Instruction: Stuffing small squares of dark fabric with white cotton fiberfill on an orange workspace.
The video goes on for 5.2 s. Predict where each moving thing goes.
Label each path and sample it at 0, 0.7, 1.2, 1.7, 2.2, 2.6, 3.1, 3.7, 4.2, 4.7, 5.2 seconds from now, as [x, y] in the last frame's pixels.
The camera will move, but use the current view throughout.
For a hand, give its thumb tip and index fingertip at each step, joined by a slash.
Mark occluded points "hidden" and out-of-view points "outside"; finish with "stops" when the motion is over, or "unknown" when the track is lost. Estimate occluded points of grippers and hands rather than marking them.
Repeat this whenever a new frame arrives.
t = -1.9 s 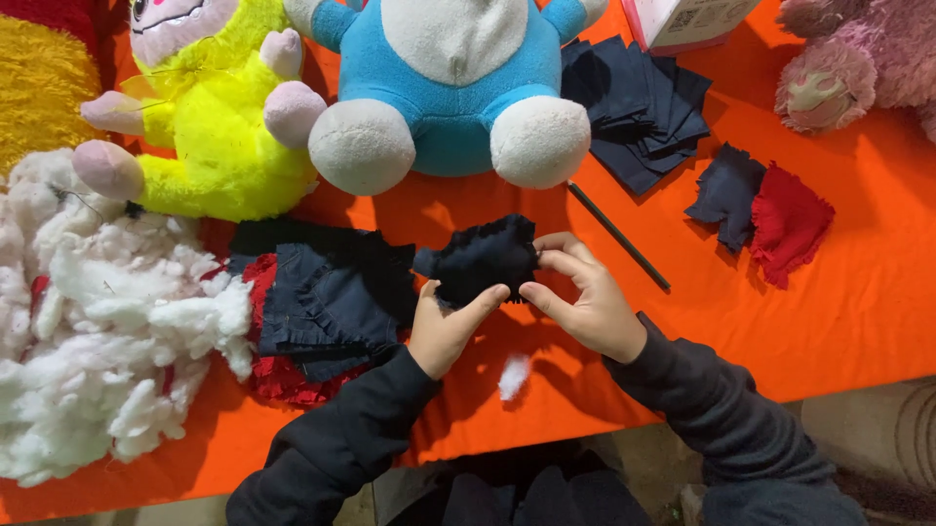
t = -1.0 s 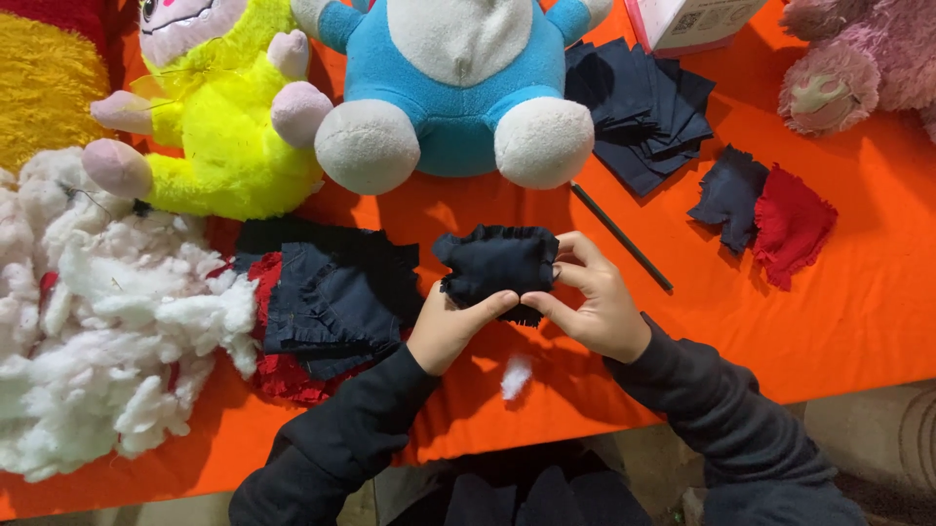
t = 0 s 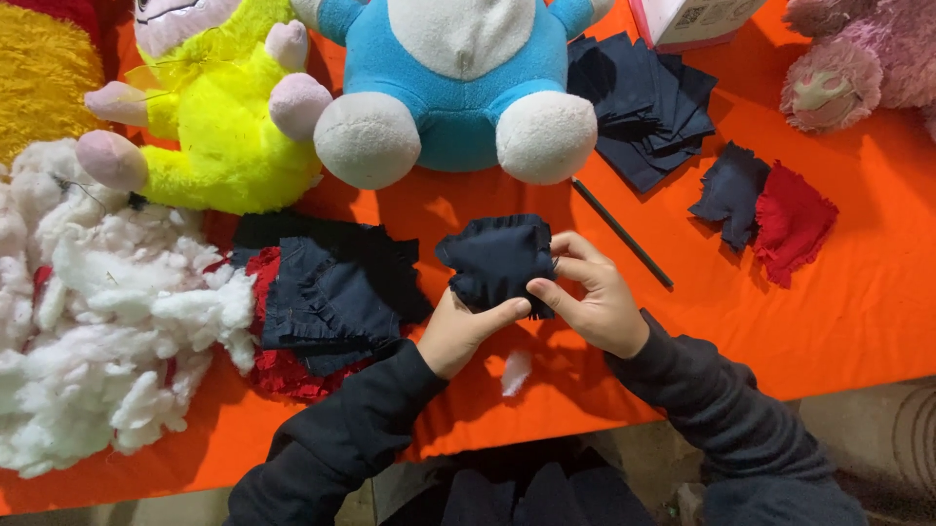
stuffed dark navy fabric pouch: [499, 262] [501, 284] [508, 300] [516, 301] [517, 293] [513, 294] [513, 304] stops
left hand: [534, 292]/[534, 267] [507, 294]/[474, 212] [512, 292]/[498, 280] [522, 297]/[516, 274] [520, 293]/[513, 279] [513, 285]/[507, 269] [506, 282]/[508, 271] [514, 289]/[517, 280] [508, 285]/[511, 278] [515, 294]/[508, 287] [511, 291]/[494, 306]
right hand: [533, 282]/[529, 283] [526, 297]/[539, 287] [520, 298]/[514, 275] [526, 289]/[517, 258] [527, 280]/[527, 280] [528, 271]/[527, 283] [523, 284]/[523, 282] [524, 279]/[522, 279] [526, 277]/[524, 278] [526, 284]/[542, 297] [524, 281]/[528, 292]

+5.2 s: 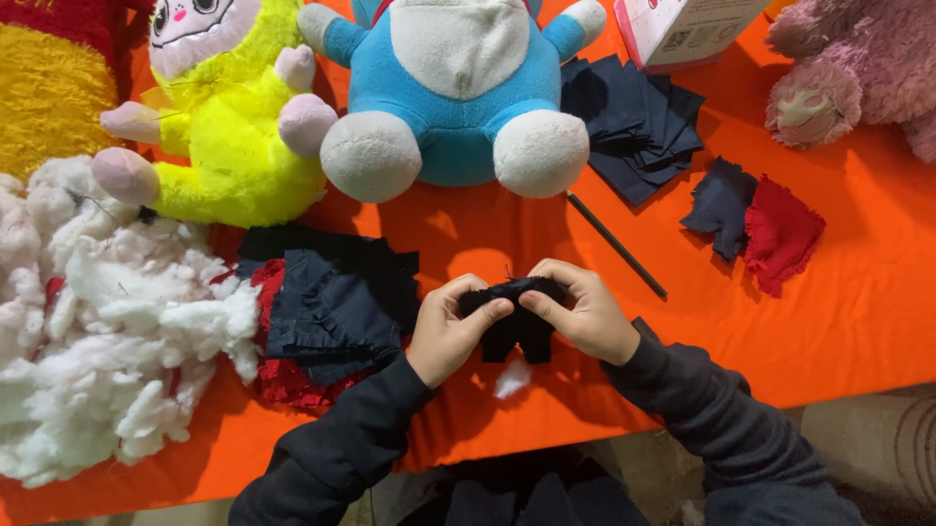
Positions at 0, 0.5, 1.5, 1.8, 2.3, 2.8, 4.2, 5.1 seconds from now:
stuffed dark navy fabric pouch: [513, 313] [513, 315] [516, 293] [514, 304] [512, 296] [510, 276] stops
left hand: [509, 301]/[493, 315] [517, 313]/[488, 319] [519, 298]/[508, 298] [516, 302]/[506, 301] [506, 281]/[506, 289] [501, 282]/[496, 291] [508, 292]/[501, 293] [510, 304]/[509, 300]
right hand: [522, 291]/[525, 302] [518, 301]/[521, 305] [527, 286]/[528, 294] [525, 287]/[527, 299] [527, 281]/[528, 295] [527, 293]/[515, 278] [515, 298]/[506, 275] [516, 301]/[508, 290]

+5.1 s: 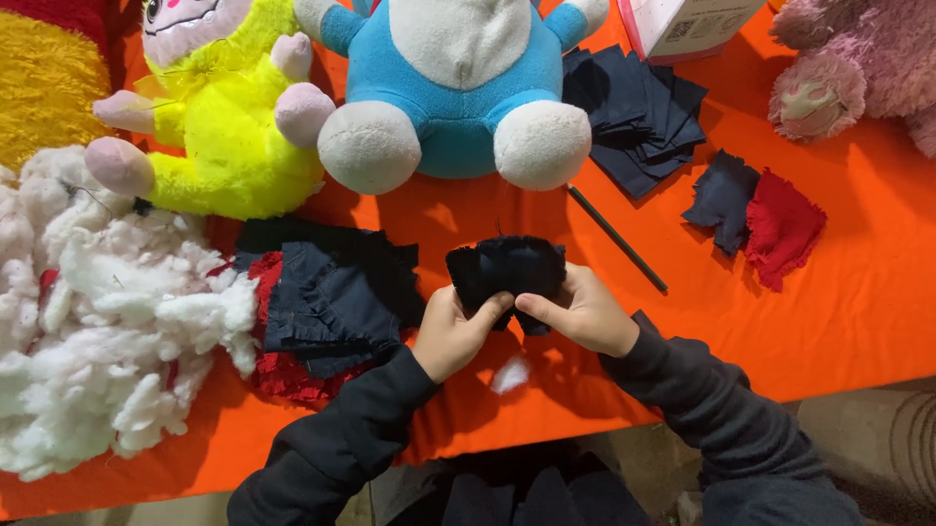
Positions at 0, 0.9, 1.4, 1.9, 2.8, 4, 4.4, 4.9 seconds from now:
stuffed dark navy fabric pouch: [507, 276] [506, 266] [504, 274] [509, 266] [506, 272] [519, 302] [516, 310] [513, 316]
left hand: [510, 297]/[509, 294] [516, 300]/[511, 289] [503, 306]/[500, 310] [505, 293]/[504, 285] [517, 292]/[516, 292] [512, 290]/[508, 265] [509, 286]/[511, 279] [511, 286]/[509, 290]
right hand: [516, 295]/[507, 283] [525, 278]/[515, 268] [516, 290]/[504, 276] [520, 288]/[509, 267] [516, 291]/[501, 270] [525, 274]/[522, 279] [513, 287]/[513, 279] [519, 282]/[515, 290]

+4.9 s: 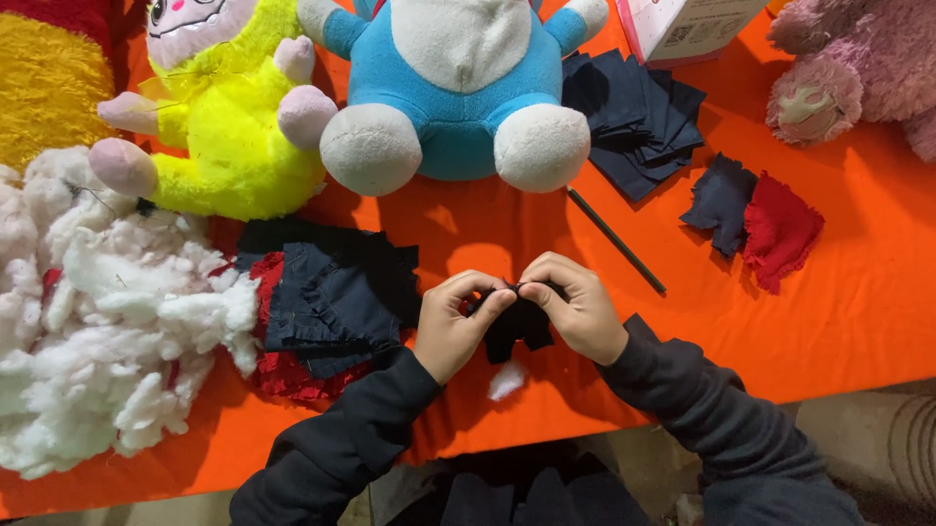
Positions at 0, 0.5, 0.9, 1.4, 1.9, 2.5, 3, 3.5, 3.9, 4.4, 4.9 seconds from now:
stuffed dark navy fabric pouch: [513, 317] [514, 316] [510, 304] [519, 297] [510, 291] [506, 279] [512, 294] [510, 312] [518, 327] [509, 319] [503, 294]
left hand: [511, 287]/[509, 291] [512, 292]/[511, 284] [499, 278]/[493, 250] [524, 294]/[511, 285] [512, 292]/[501, 284] [513, 289]/[499, 282] [512, 287]/[503, 288] [506, 285]/[502, 279] [516, 296]/[513, 295] [508, 286]/[508, 276] [497, 277]/[495, 276]
right hand: [520, 283]/[515, 291] [519, 287]/[518, 284] [518, 284]/[514, 285] [526, 272]/[524, 269] [511, 285]/[512, 277] [509, 293]/[504, 268] [521, 273]/[515, 275] [515, 289]/[513, 292] [519, 282]/[516, 298] [517, 290]/[509, 283] [524, 273]/[513, 272]

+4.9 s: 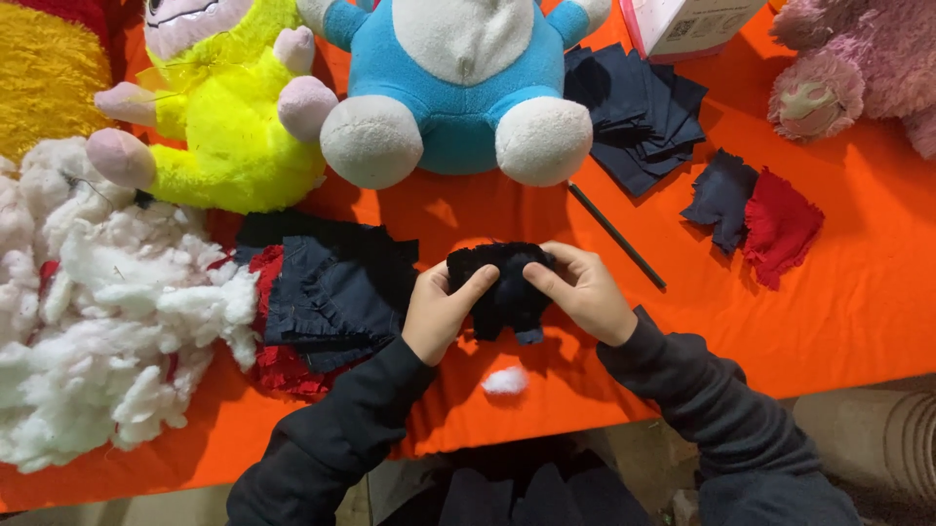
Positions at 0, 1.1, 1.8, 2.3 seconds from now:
stuffed dark navy fabric pouch: [502, 288] [737, 165] [726, 187] [726, 187]
left hand: [496, 271]/[494, 270] [458, 257]/[451, 229] [386, 258]/[382, 218] [230, 240]/[178, 221]
right hand: [523, 268]/[512, 266] [762, 163]/[797, 145] [685, 215]/[693, 201] [600, 244]/[592, 237]

